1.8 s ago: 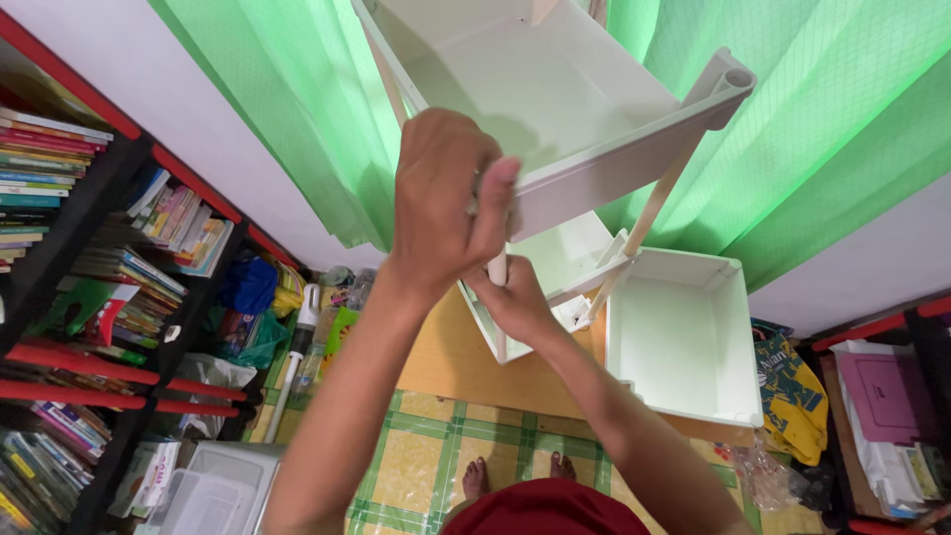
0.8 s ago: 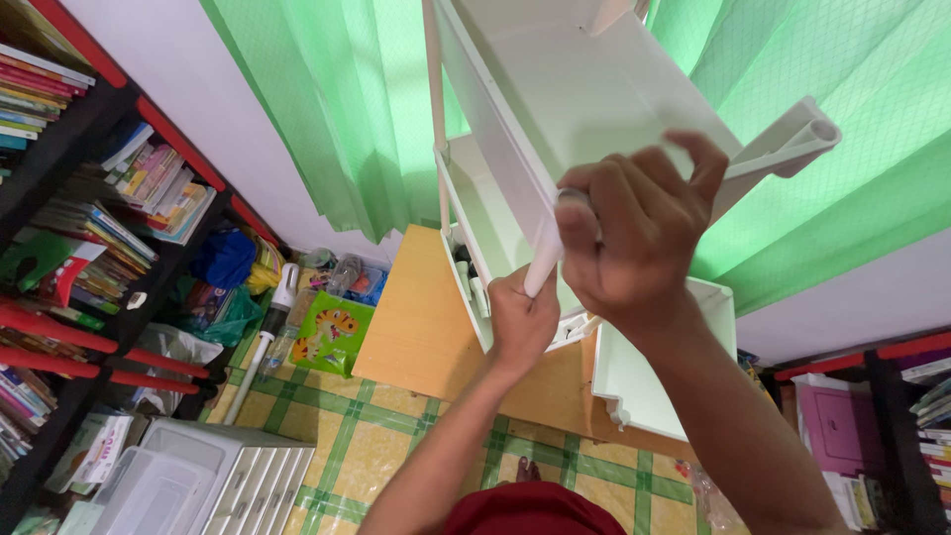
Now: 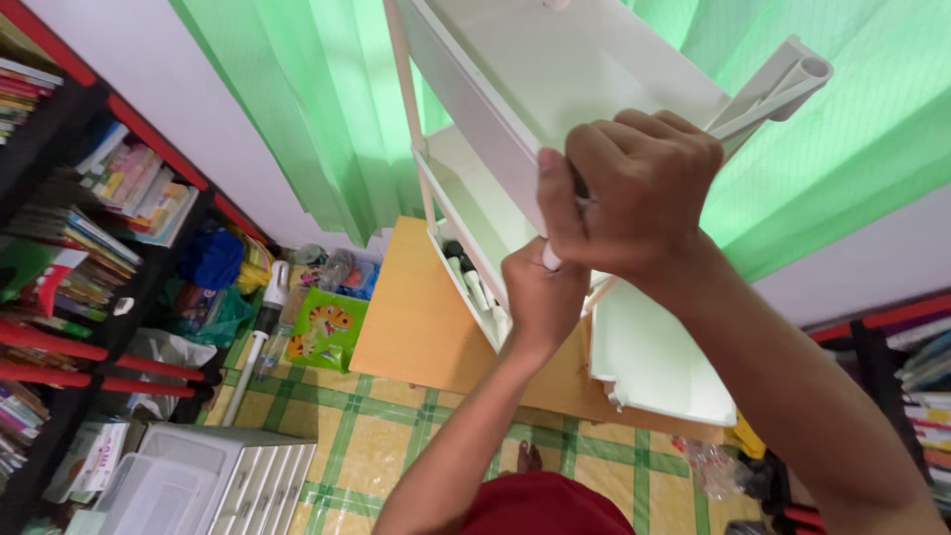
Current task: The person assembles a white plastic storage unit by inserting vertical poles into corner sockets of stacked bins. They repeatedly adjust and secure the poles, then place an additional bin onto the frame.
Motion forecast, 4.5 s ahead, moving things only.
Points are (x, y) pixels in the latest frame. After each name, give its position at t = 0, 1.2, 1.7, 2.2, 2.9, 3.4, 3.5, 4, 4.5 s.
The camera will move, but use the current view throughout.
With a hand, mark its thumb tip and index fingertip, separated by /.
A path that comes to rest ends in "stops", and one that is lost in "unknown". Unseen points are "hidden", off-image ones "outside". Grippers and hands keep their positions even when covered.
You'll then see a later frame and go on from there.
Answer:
white tiered storage rack with poles: (487, 223) (503, 229) (569, 254) (620, 262) (572, 267) (577, 268) (580, 271) (593, 286) (580, 283)
white plastic bin: (580, 82) (571, 86) (603, 85) (604, 83) (609, 70) (582, 65) (571, 73) (549, 86) (529, 94)
left hand: (583, 244)/(586, 258) (601, 263)/(579, 290) (565, 280)/(548, 248) (627, 216)/(654, 168) (676, 201)/(696, 160) (655, 191)/(673, 159) (655, 194)/(675, 159) (682, 194)/(691, 162) (700, 180)/(680, 137)
right hand: (556, 159)/(602, 192) (554, 166)/(624, 196) (670, 257)/(635, 252) (536, 256)/(560, 291) (585, 237)/(580, 275) (592, 252)/(594, 271) (622, 258)/(611, 258) (699, 219)/(636, 229) (706, 213)/(639, 249)

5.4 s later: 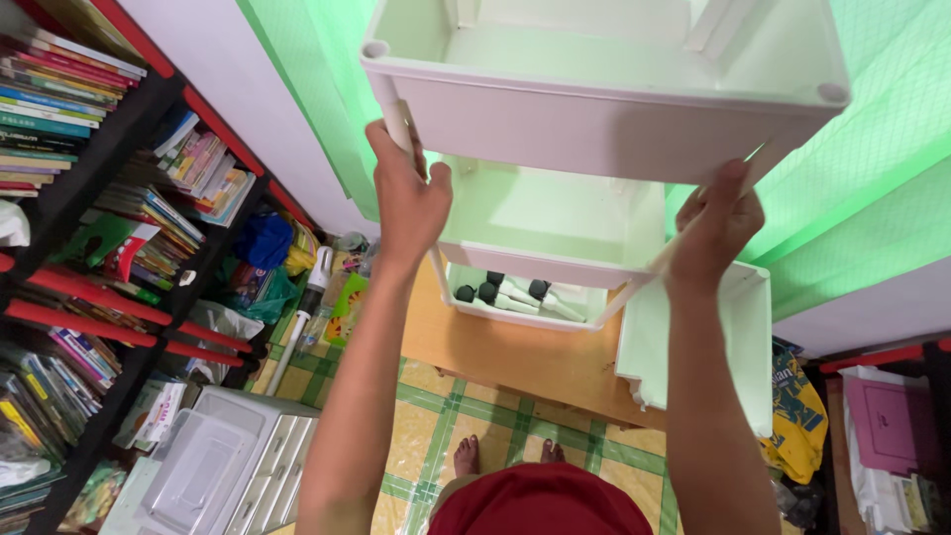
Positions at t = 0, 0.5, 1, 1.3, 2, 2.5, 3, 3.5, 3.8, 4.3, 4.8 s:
white tiered storage rack with poles: (547, 220) (512, 230) (516, 236) (531, 230) (578, 232) (569, 231) (580, 232) (599, 226) (602, 219) (533, 245) (526, 255)
white plastic bin: (594, 67) (619, 56) (615, 68) (633, 48) (617, 74) (596, 87) (600, 80) (571, 72) (581, 70) (544, 64) (534, 69)
left hand: (438, 167)/(407, 134) (461, 175)/(436, 175) (453, 165)/(443, 177) (499, 198)/(485, 210) (530, 256)/(508, 244) (485, 188)/(470, 131) (532, 168)/(497, 127) (584, 159)/(550, 131) (592, 173)/(561, 135) (598, 177)/(548, 147) (612, 172)/(554, 136)
right hand: (740, 169)/(709, 214) (531, 157)/(547, 128) (398, 101)/(435, 102) (449, 96)/(477, 105) (521, 232)/(502, 238) (477, 245)/(505, 266) (492, 237)/(502, 284) (536, 231)/(530, 274) (530, 234)/(537, 277) (542, 231)/(549, 266) (537, 244)/(554, 280)

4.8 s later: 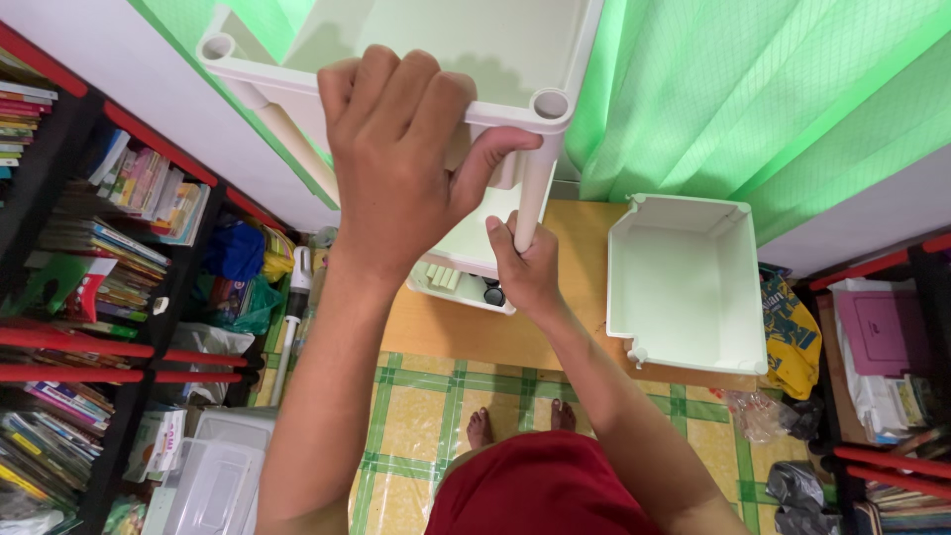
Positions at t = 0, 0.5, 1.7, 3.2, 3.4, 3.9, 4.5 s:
white tiered storage rack with poles: (473, 238) (483, 238) (462, 238) (417, 215) (408, 219) (430, 223) (498, 197)
white plastic bin: (438, 37) (437, 25) (417, 22) (417, 50) (393, 23) (417, 41) (456, 54)
left hand: (532, 140)/(462, 110) (506, 148)/(498, 107) (541, 119)/(485, 112) (491, 241)/(487, 265) (481, 240)/(473, 255) (494, 244)/(489, 262) (443, 268)/(418, 284)
right hand: (491, 222)/(515, 256) (524, 210)/(508, 228) (491, 187)/(500, 219) (532, 130)/(467, 143) (548, 80)/(488, 77) (568, 105)/(493, 107) (652, 105)/(669, 85)

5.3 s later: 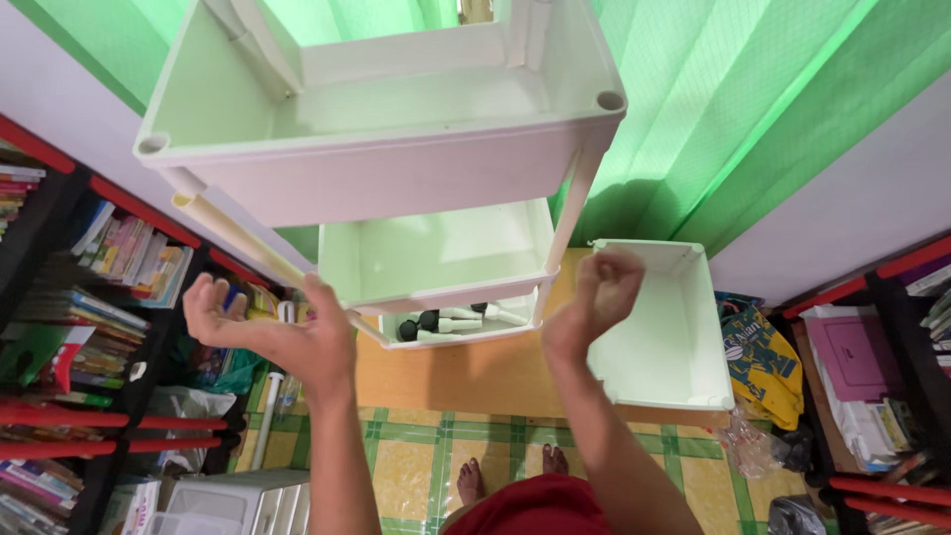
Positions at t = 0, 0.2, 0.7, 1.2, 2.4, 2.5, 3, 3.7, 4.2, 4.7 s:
white tiered storage rack with poles: (438, 253) (438, 253) (408, 273) (441, 256) (399, 261) (394, 257) (397, 273) (373, 252) (385, 230) (452, 251)
white plastic bin: (394, 104) (394, 104) (376, 110) (396, 103) (383, 116) (384, 112) (376, 131) (376, 104) (356, 46) (384, 93)
left hand: (311, 280)/(227, 281) (438, 247)/(408, 213) (575, 130)/(539, 135) (321, 257)/(331, 236) (397, 191)/(417, 170) (399, 194)/(419, 174) (399, 188)/(416, 175) (378, 174)/(406, 165) (397, 98)/(428, 119) (352, 131)/(333, 121)
right hand: (578, 256)/(585, 252) (502, 237)/(482, 247) (435, 287)/(443, 276) (485, 288)/(513, 269) (483, 268)/(481, 295) (484, 270)/(482, 301) (479, 280)/(478, 293) (475, 261)/(485, 288) (469, 262)/(476, 276) (472, 264)/(484, 293)

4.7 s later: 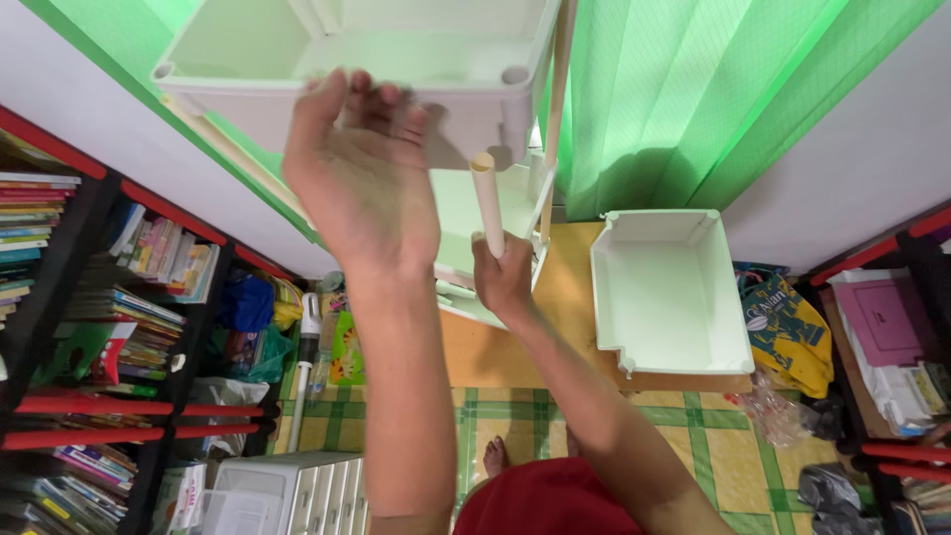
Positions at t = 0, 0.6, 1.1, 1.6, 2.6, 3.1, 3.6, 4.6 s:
white tiered storage rack with poles: (458, 223) (456, 231) (457, 236) (452, 235) (399, 245) (407, 240) (416, 240) (440, 231)
white plastic bin: (379, 59) (365, 52) (367, 63) (364, 60) (394, 96) (414, 90) (404, 91) (404, 86)
left hand: (346, 92)/(329, 86) (446, 115)/(450, 103) (451, 155)/(424, 130) (450, 145)/(407, 136) (212, 150)/(138, 88) (190, 125)/(164, 100) (179, 133)/(171, 127) (222, 181)/(217, 180)
right hand: (478, 236)/(492, 264) (476, 239)/(491, 269) (477, 238)/(491, 269) (475, 241)/(485, 269) (485, 252)/(507, 279) (513, 244)/(531, 275) (510, 242)/(531, 272) (553, 191)/(557, 221)

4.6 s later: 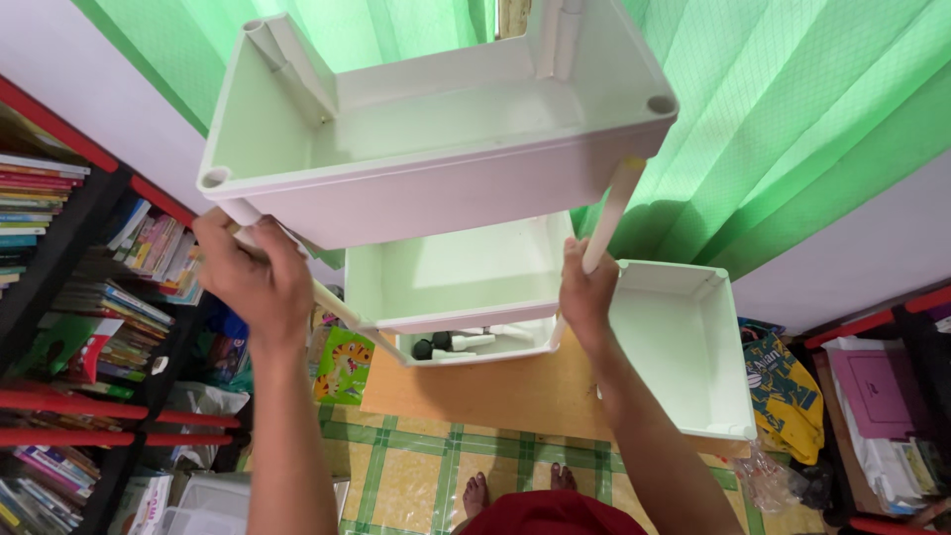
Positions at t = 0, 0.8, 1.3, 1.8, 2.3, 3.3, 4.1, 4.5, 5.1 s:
white tiered storage rack with poles: (461, 275) (475, 302) (473, 298) (460, 296) (485, 307) (513, 287) (518, 282) (450, 270) (464, 277)
white plastic bin: (438, 134) (483, 138) (471, 142) (452, 126) (488, 137) (497, 122) (484, 108) (461, 120) (469, 124)
left hand: (254, 215)/(248, 213) (314, 246)/(287, 230) (350, 245)/(339, 254) (388, 288)/(379, 312) (448, 302)/(436, 340) (482, 326)/(469, 308) (490, 344)/(478, 313) (522, 332)/(511, 322) (531, 350)/(526, 326)
right hand: (571, 242)/(573, 270) (584, 207)/(606, 202) (497, 341)/(521, 313) (539, 254)/(537, 268) (554, 339)/(562, 331) (427, 264)/(434, 301) (426, 274)/(438, 309) (488, 256)/(506, 285) (489, 293)/(528, 304)

